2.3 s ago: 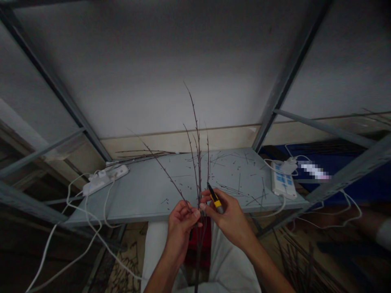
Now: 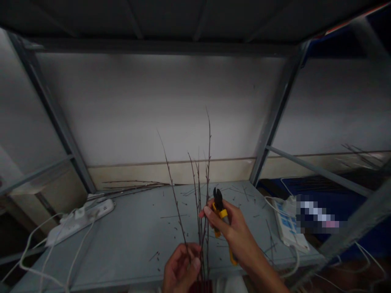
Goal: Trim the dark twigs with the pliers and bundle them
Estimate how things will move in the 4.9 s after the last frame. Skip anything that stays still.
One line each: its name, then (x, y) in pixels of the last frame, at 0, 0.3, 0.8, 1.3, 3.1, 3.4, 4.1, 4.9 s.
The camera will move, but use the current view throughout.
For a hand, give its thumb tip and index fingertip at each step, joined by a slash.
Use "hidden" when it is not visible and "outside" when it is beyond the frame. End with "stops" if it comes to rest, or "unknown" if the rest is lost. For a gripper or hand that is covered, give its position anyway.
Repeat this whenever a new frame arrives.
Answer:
yellow-handled cutting pliers: (222, 213) (220, 213) (229, 202) (226, 199) (220, 173) (221, 175) (222, 175) (232, 167)
loose bunch of long dark twigs: (199, 216) (202, 217) (201, 221) (201, 222) (194, 204) (197, 204) (204, 195) (201, 199)
right hand: (206, 208)/(207, 210) (204, 207)/(205, 210) (221, 201)/(216, 192) (230, 200)/(215, 189) (202, 168)/(206, 176) (204, 169)/(206, 178) (207, 176)/(207, 180) (238, 167)/(229, 168)

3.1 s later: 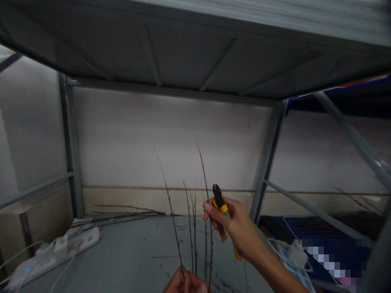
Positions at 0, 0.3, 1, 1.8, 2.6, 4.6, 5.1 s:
yellow-handled cutting pliers: (222, 210) (224, 211) (224, 212) (233, 204) (223, 203) (220, 178) (218, 181)
loose bunch of long dark twigs: (197, 243) (199, 242) (206, 232) (202, 236) (200, 233) (207, 211) (205, 211)
right hand: (205, 203)/(208, 211) (207, 205)/(209, 213) (210, 211)/(209, 215) (238, 204)/(231, 204) (213, 204)/(212, 210) (201, 176)/(205, 180) (199, 179)/(202, 183)

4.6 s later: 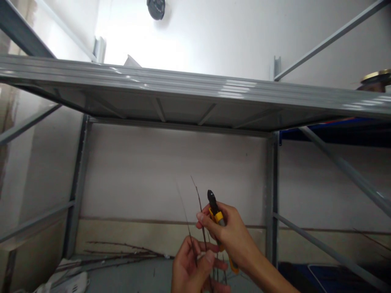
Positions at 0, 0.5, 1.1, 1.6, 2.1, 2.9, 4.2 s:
yellow-handled cutting pliers: (217, 216) (215, 219) (213, 219) (212, 224) (219, 226) stops
loose bunch of long dark twigs: (205, 254) (203, 254) (203, 257) (203, 261) (203, 268) (204, 278) outside
left hand: (214, 247)/(202, 253) (204, 236)/(200, 233) (200, 236)/(199, 231) (200, 240)/(198, 229) (197, 239)/(195, 232) (196, 243)/(194, 234) (191, 246)/(190, 237)
right hand: (199, 213)/(202, 217) (196, 216)/(200, 220) (196, 216)/(199, 220) (196, 224)/(199, 226) (208, 225)/(208, 226) (216, 223)/(205, 216) (213, 225)/(207, 218)

